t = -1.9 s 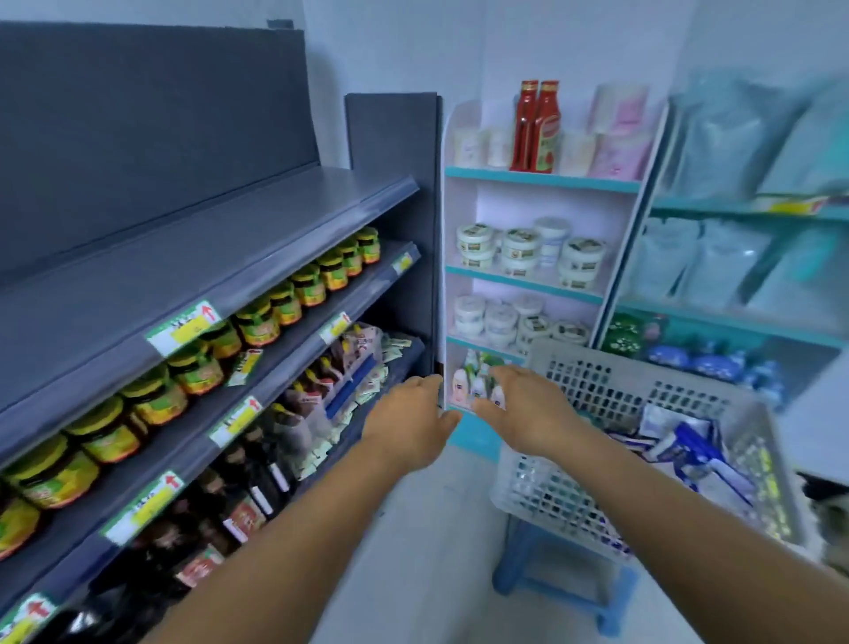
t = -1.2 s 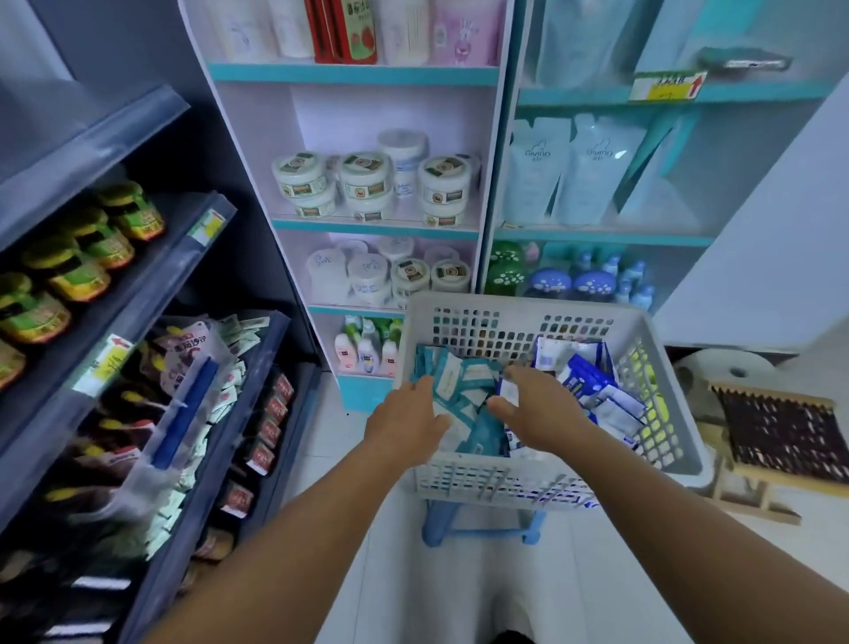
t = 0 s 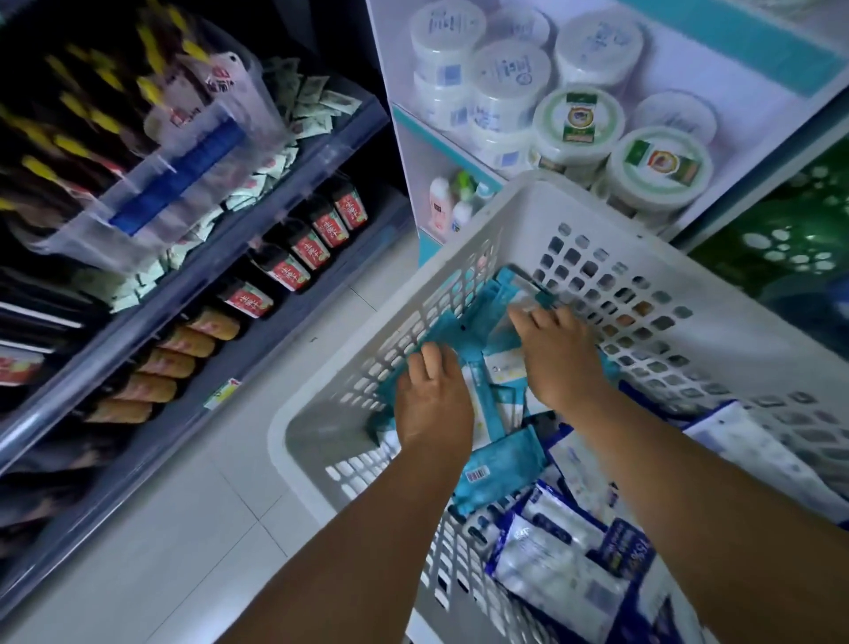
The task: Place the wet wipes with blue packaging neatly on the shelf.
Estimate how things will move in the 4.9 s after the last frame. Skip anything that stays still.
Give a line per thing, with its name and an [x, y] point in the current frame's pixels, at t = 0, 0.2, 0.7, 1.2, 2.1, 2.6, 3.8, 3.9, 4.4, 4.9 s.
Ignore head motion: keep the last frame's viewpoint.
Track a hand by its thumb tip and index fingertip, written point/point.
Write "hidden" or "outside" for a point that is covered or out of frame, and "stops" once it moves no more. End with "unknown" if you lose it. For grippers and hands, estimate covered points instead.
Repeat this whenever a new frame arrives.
stack of teal wet wipe packs: [501, 361] [501, 361] [472, 402] [501, 432] [511, 393] [533, 349] [549, 339] [554, 341] hidden hidden
left hand: [447, 447]/[434, 386] [440, 404]/[440, 337] [442, 428]/[433, 381] [446, 435]/[454, 395] [469, 395]/[451, 375] [496, 352]/[468, 341] [544, 365]/[499, 320] [544, 372]/[501, 324] [379, 467]/[346, 308] unknown
right hand: [539, 346]/[516, 300] [524, 357]/[520, 328] [499, 374]/[492, 369] [545, 433]/[518, 432] [548, 358]/[532, 337] [527, 376]/[556, 351] [545, 378]/[558, 334] [535, 385]/[571, 302] [370, 453]/[344, 323] unknown

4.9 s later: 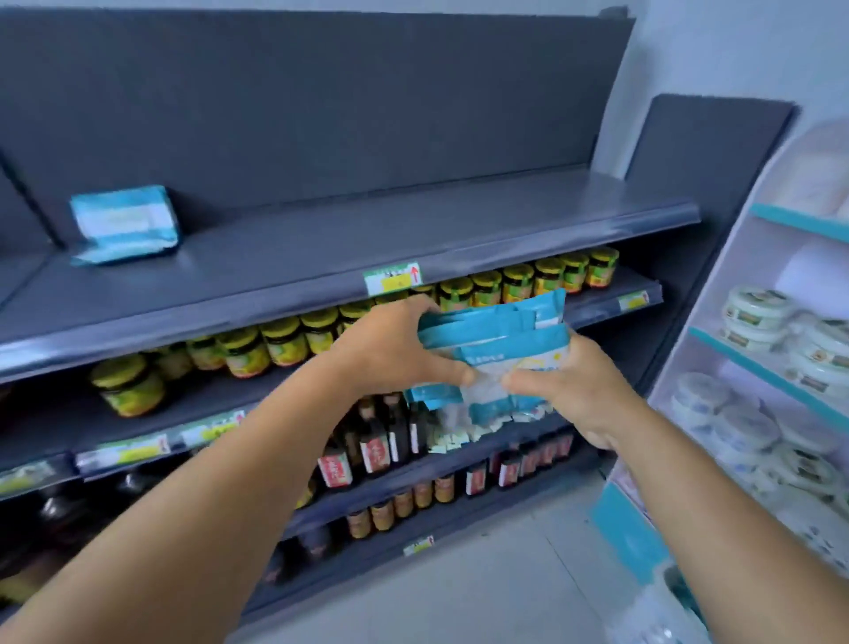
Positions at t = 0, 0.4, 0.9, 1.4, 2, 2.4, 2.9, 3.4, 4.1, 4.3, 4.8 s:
stack of teal wet wipe packs: [494, 355] [244, 276] [99, 210] [79, 245] [32, 251] [38, 250] [47, 248] outside [9, 255] [27, 249] [96, 221]
single teal wet wipe pack: [126, 248] [126, 248] [126, 248] [126, 248] [126, 248] [116, 227] [115, 224] [96, 237] [62, 221] hidden hidden
left hand: [482, 377]/[447, 320] [226, 280]/[235, 267] [97, 233]/[68, 199] [91, 275]/[31, 220] [40, 282]/outside [42, 283]/[7, 234] [48, 279]/[14, 233] outside [7, 287]/outside [31, 281]/[2, 241] [101, 244]/[61, 203]
right hand: [500, 386]/[503, 346] [272, 303]/[273, 269] [124, 242]/[124, 206] [98, 277]/[119, 221] [143, 235]/[138, 214] [137, 248]/[137, 242] [144, 248]/[132, 245] [108, 242]/[137, 239] [82, 240]/[64, 235] [51, 220]/[60, 224] [118, 238]/[141, 211]

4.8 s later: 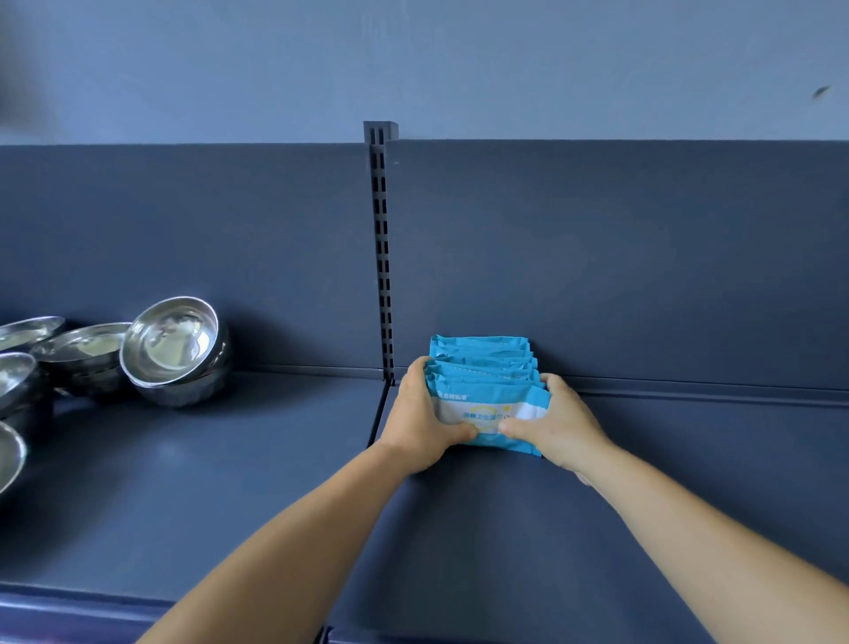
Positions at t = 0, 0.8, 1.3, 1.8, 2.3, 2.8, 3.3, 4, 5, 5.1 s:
left hand: [481, 435]/[442, 361] [464, 433]/[443, 390] [461, 441]/[434, 406] [500, 512]/[472, 471] outside unknown
right hand: [495, 425]/[521, 385] [507, 412]/[553, 370] [508, 422]/[527, 411] [556, 506]/[595, 447] outside unknown

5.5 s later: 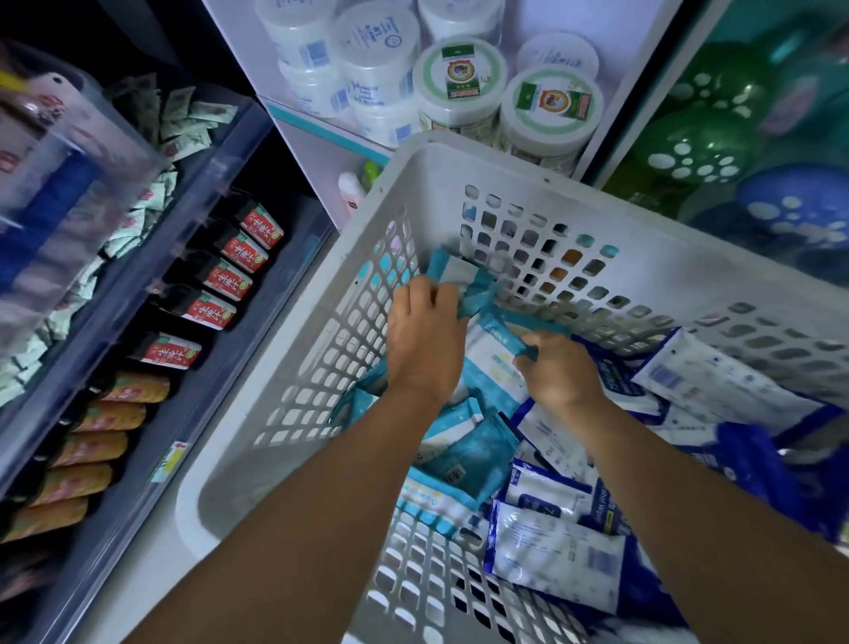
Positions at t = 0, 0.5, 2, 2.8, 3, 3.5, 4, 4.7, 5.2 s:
stack of teal wet wipe packs: [491, 359] [488, 354] [470, 364] [474, 350] [488, 348] hidden hidden hidden hidden
left hand: [455, 317]/[443, 303] [472, 360]/[457, 309] [416, 386]/[432, 334] [447, 390]/[446, 334] [456, 391]/[456, 330] outside unknown
right hand: [519, 351]/[514, 337] [482, 366]/[511, 309] [515, 370]/[521, 329] [504, 315]/[505, 320] [520, 307]/[502, 299] outside unknown

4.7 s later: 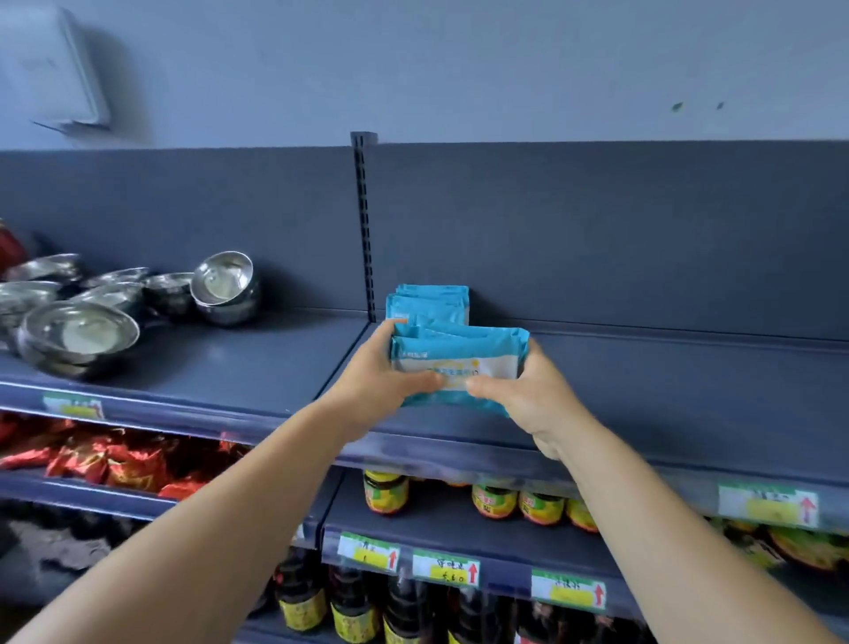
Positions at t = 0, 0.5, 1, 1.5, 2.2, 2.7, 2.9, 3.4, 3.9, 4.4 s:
stack of teal wet wipe packs: [458, 364] [411, 369] [409, 337] [413, 340] [404, 341] [404, 341] [404, 341] hidden hidden hidden
left hand: [443, 379]/[432, 338] [401, 380]/[382, 326] [402, 350]/[386, 306] [400, 362]/[391, 333] [384, 380]/[358, 352] [453, 418]/[439, 395] [551, 486]/[534, 435] outside unknown
right hand: [464, 385]/[484, 347] [420, 396]/[433, 352] [427, 353]/[443, 336] [438, 358]/[448, 339] [427, 381]/[455, 363] [477, 416]/[515, 380] [579, 490]/[623, 449] outside unknown

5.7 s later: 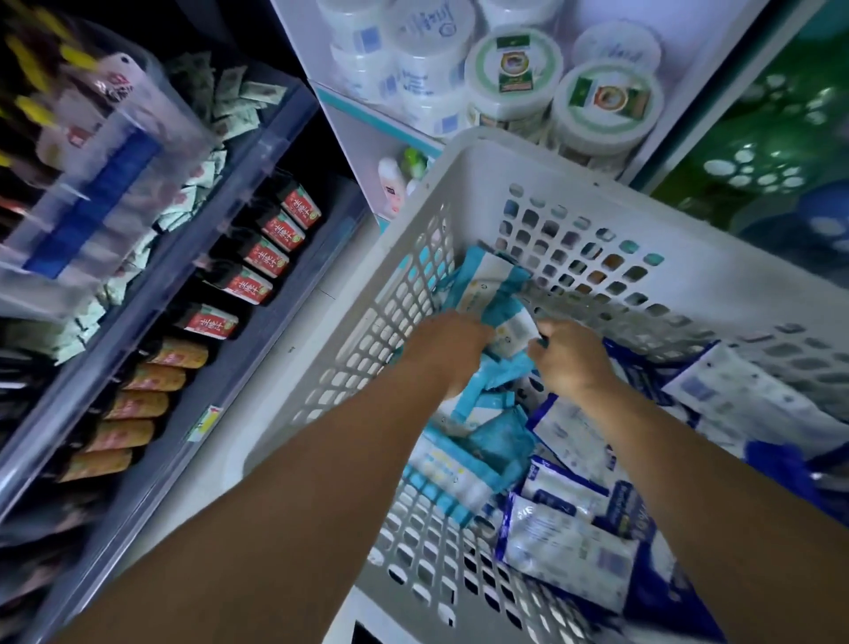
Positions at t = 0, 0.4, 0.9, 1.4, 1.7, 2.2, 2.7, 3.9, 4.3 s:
stack of teal wet wipe packs: [504, 345] [487, 351] [484, 348] [497, 370] [496, 383] [480, 404] [448, 389] [505, 364] [502, 359]
left hand: [473, 349]/[488, 331] [454, 408]/[449, 329] [460, 398]/[453, 390] [459, 396]/[458, 333] [455, 400]/[459, 353] [435, 424]/[449, 389] [390, 406]/[408, 375] [499, 407]/[471, 348] [474, 388]/[470, 329]
right hand: [532, 340]/[534, 342] [516, 346]/[523, 310] [510, 332]/[516, 329] [512, 388]/[520, 372] [526, 395]/[527, 383] [516, 383]/[503, 368] [447, 451]/[440, 445] [508, 393]/[514, 325] [513, 379]/[508, 305]

